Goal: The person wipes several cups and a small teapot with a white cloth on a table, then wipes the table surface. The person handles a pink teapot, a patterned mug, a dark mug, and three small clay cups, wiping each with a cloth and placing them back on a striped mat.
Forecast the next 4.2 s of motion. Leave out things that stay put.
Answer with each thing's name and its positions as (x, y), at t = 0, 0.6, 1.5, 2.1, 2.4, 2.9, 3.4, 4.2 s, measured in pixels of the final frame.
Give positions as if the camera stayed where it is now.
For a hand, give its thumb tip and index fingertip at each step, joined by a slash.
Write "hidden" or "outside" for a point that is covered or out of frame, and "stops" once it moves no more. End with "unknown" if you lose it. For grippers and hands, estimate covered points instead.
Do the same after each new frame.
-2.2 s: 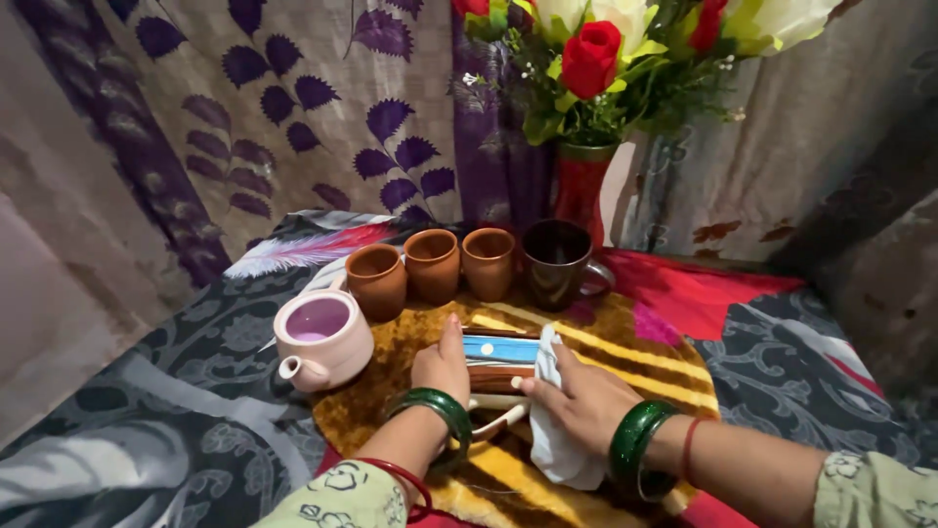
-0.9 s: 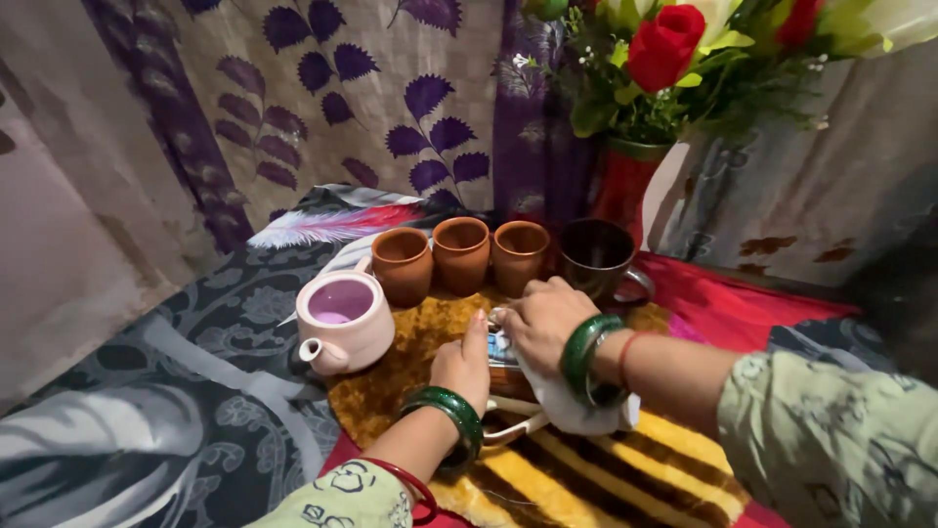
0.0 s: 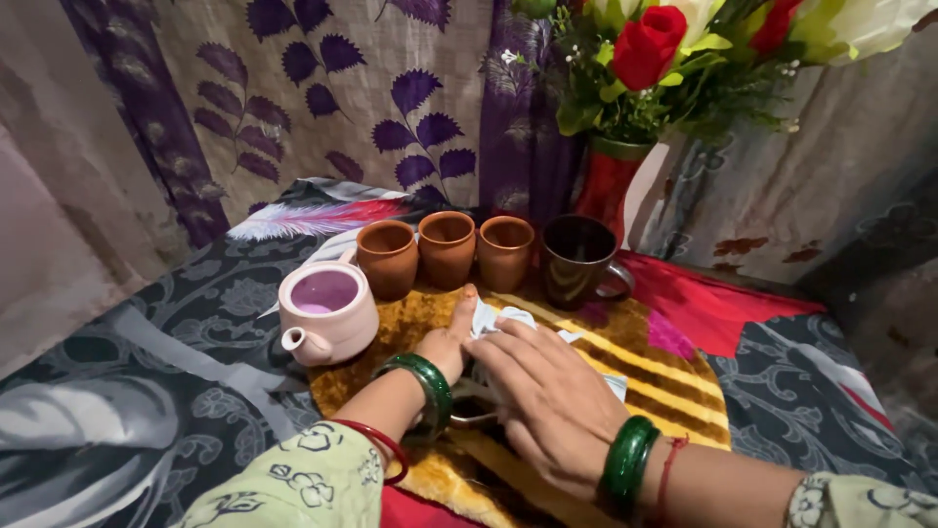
blue and brown patterned mug: (478, 384) (483, 364) (505, 361) (507, 368) (508, 371) (482, 392) (492, 355) (453, 340)
white cloth: (516, 330) (550, 394) (561, 400) (576, 429) (581, 431) (584, 435) (613, 405) (517, 371)
left hand: (467, 291)/(470, 343) (475, 300)/(470, 324) (463, 302)/(454, 346) (477, 329)/(454, 346) (482, 328)/(448, 336) (479, 417)/(466, 381) (493, 392)/(482, 375) (530, 379)/(514, 332)
right hand: (512, 417)/(476, 339) (485, 309)/(473, 302) (549, 418)/(561, 334) (517, 346)/(525, 347) (522, 351)/(544, 338) (498, 355)/(540, 331) (518, 307)/(538, 281) (446, 285)/(462, 284)

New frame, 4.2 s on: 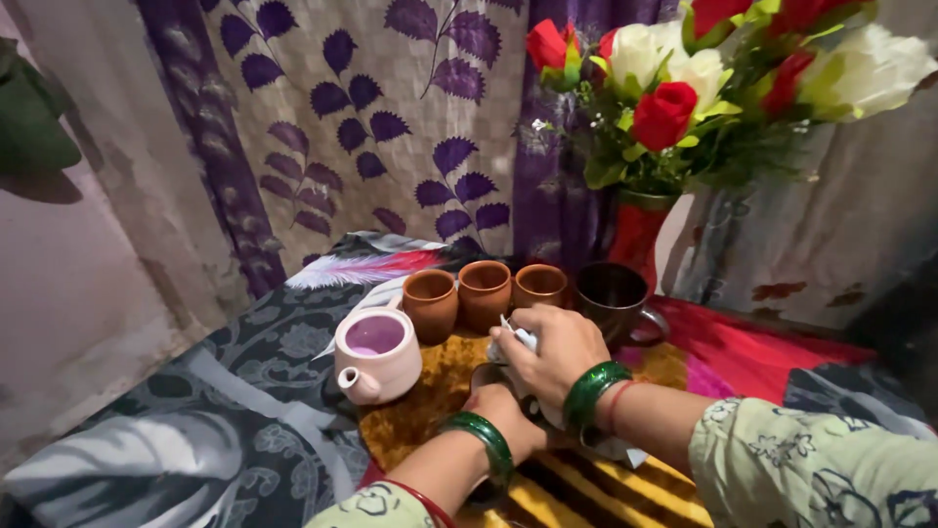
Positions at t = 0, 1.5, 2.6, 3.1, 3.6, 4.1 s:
blue and brown patterned mug: (501, 384) (513, 379) (507, 365) (533, 383) (544, 397) (537, 373)
white cloth: (564, 415) (563, 429) (595, 449) (569, 441) (619, 423) (626, 454)
left hand: (576, 423)/(559, 378) (521, 415)/(525, 409) (491, 335)/(503, 371) (501, 342)/(515, 364) (519, 349)/(525, 365) (551, 355)/(501, 300)
right hand: (497, 333)/(511, 332) (552, 330)/(556, 338) (525, 416)/(520, 352) (607, 453)/(560, 429) (623, 363)/(614, 353) (573, 359)/(594, 401)

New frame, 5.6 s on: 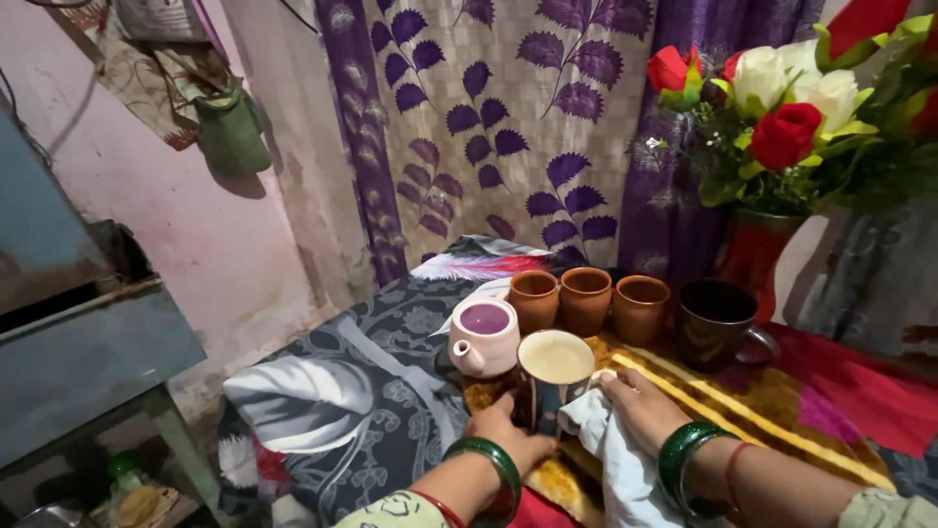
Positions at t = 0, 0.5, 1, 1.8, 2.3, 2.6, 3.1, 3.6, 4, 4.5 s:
blue and brown patterned mug: (555, 378) (632, 373) (781, 400) (741, 394) (801, 405) (814, 405) (709, 384) (598, 363) (556, 349) (546, 370)
white cloth: (619, 458) (696, 470) (824, 518) (784, 498) (846, 516) (853, 517) (772, 494) (653, 475) (582, 454) (589, 459)
left hand: (551, 444)/(525, 398) (617, 427)/(589, 399) (754, 443)/(734, 412) (715, 444)/(702, 410) (733, 432)/(727, 388) (743, 432)/(743, 391) (738, 428)/(661, 342) (634, 387)/(553, 343) (569, 371)/(516, 350) (492, 369)/(499, 377)
right hand: (606, 373)/(604, 389) (686, 383)/(668, 392) (863, 406)/(847, 427) (814, 404)/(818, 425) (893, 411)/(889, 429) (905, 411)/(891, 437) (787, 390)/(766, 406) (646, 369)/(641, 385) (595, 360)/(591, 380) (595, 371)/(590, 410)

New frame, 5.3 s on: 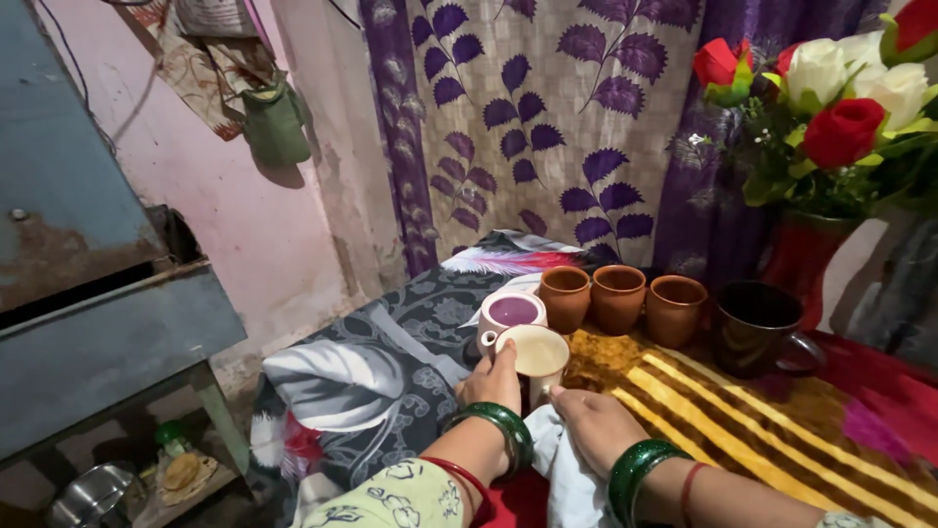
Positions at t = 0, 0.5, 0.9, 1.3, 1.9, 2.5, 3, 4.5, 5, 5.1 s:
blue and brown patterned mug: (532, 370) (599, 351) (623, 341) (663, 347) (680, 349) (687, 351) (689, 350) (745, 342) stops
white cloth: (567, 469) (646, 452) (690, 445) (725, 450) (756, 468) (764, 469) (803, 477) (741, 467) (687, 456) (694, 460)
dark brown mug: (755, 327) (755, 327) (755, 327) (755, 327) (755, 327) (766, 335) (805, 357) (684, 360) (632, 330) (629, 332)
left hand: (509, 338)/(501, 349) (569, 350)/(565, 342) (598, 354)/(593, 333) (630, 357)/(624, 338) (670, 377)/(614, 307) (685, 373)/(659, 357) (686, 379)/(664, 354) (652, 406)/(632, 341) (637, 374)/(599, 326) (629, 374)/(591, 325)
right hand: (553, 387)/(544, 413) (643, 356)/(626, 378) (675, 337)/(659, 351) (723, 337)/(705, 355) (799, 360)/(870, 377) (801, 358)/(794, 382) (863, 381)/(856, 403) (748, 368)/(727, 390) (670, 346)/(652, 367) (672, 351)/(671, 379)

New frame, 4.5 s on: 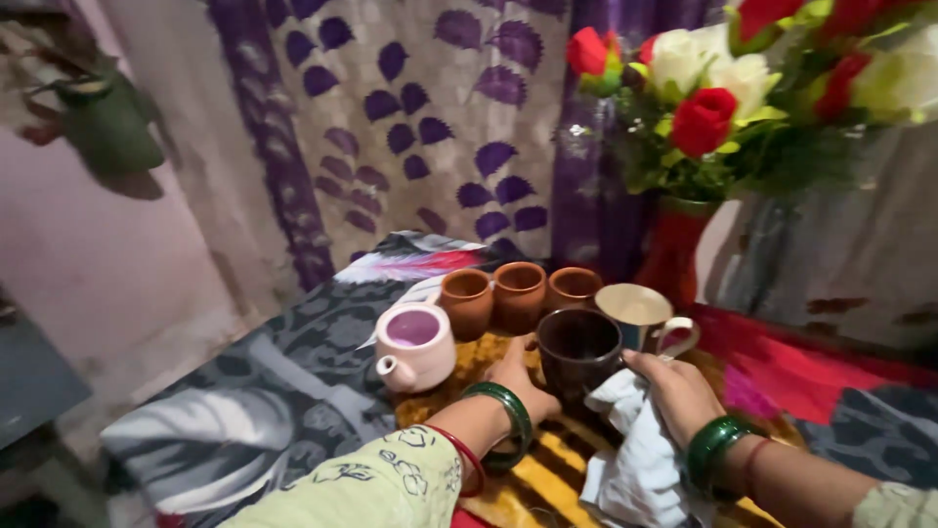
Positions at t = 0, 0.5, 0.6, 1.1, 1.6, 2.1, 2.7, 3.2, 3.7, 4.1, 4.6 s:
blue and brown patterned mug: (633, 323) (633, 323) (633, 323) (633, 323) (639, 338) (631, 336) (630, 332) (570, 342) (562, 342) stops
white cloth: (638, 452) (590, 450) (597, 451) (664, 452) (686, 440) (681, 450) (667, 445) (646, 452) (639, 453) (637, 448) (627, 438)
dark brown mug: (579, 353) (527, 330) (525, 332) (523, 332) (529, 338) (523, 338) (518, 337) (496, 347) (494, 351) (495, 352) (489, 346)
left hand: (553, 406)/(530, 340) (535, 377)/(495, 331) (527, 377)/(488, 330) (586, 374)/(589, 366) (525, 348)/(530, 378) (522, 351)/(522, 391) (510, 351)/(512, 381) (473, 359)/(475, 377) (471, 359)/(475, 373) stops
right hand: (634, 353)/(619, 377) (564, 342)/(551, 364) (567, 346)/(570, 372) (682, 357)/(723, 333) (682, 324)/(663, 346) (671, 337)/(662, 347) (668, 335)/(654, 348) (612, 337)/(600, 341) (601, 334)/(592, 345) stops

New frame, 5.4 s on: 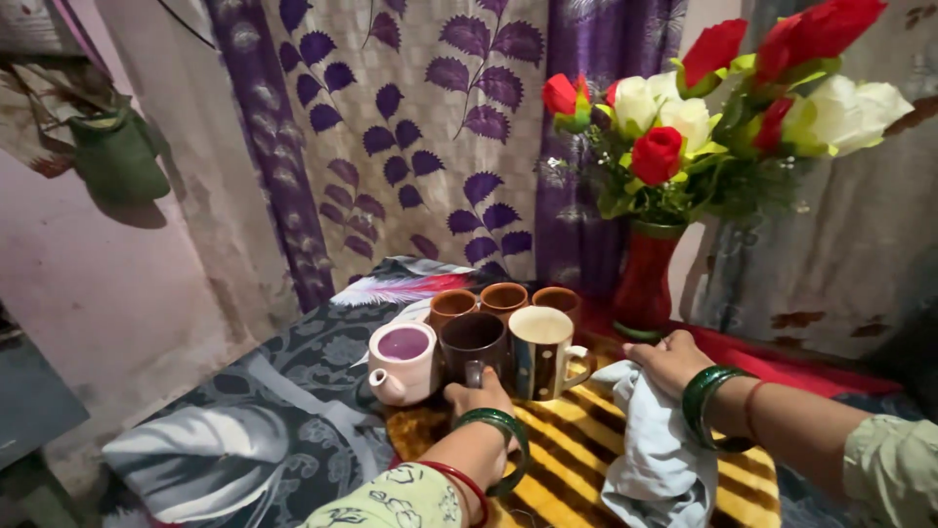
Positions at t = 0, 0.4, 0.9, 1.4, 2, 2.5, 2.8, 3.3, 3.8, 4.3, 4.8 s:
white cloth: (655, 446) (649, 447) (653, 429) (620, 432) (600, 429) (615, 442) (641, 465) (607, 462) (740, 395) (696, 395) (575, 470)
left hand: (487, 365)/(466, 389) (562, 404)/(555, 423) (643, 373)/(604, 322) (618, 385)/(593, 336) (584, 473)/(569, 412) (593, 488)/(586, 420) (639, 455)/(612, 425) outside/(542, 452) outside/(554, 464) outside/(524, 472) outside/(499, 503)
right hand: (629, 345)/(664, 353) (626, 343)/(653, 356) (614, 310)/(611, 334) (613, 339)/(611, 360) (672, 492)/(653, 435) (702, 514)/(661, 445) (677, 510)/(628, 382) outside/(580, 465) (728, 431)/(705, 391) (717, 441)/(686, 404) outside/(545, 495)

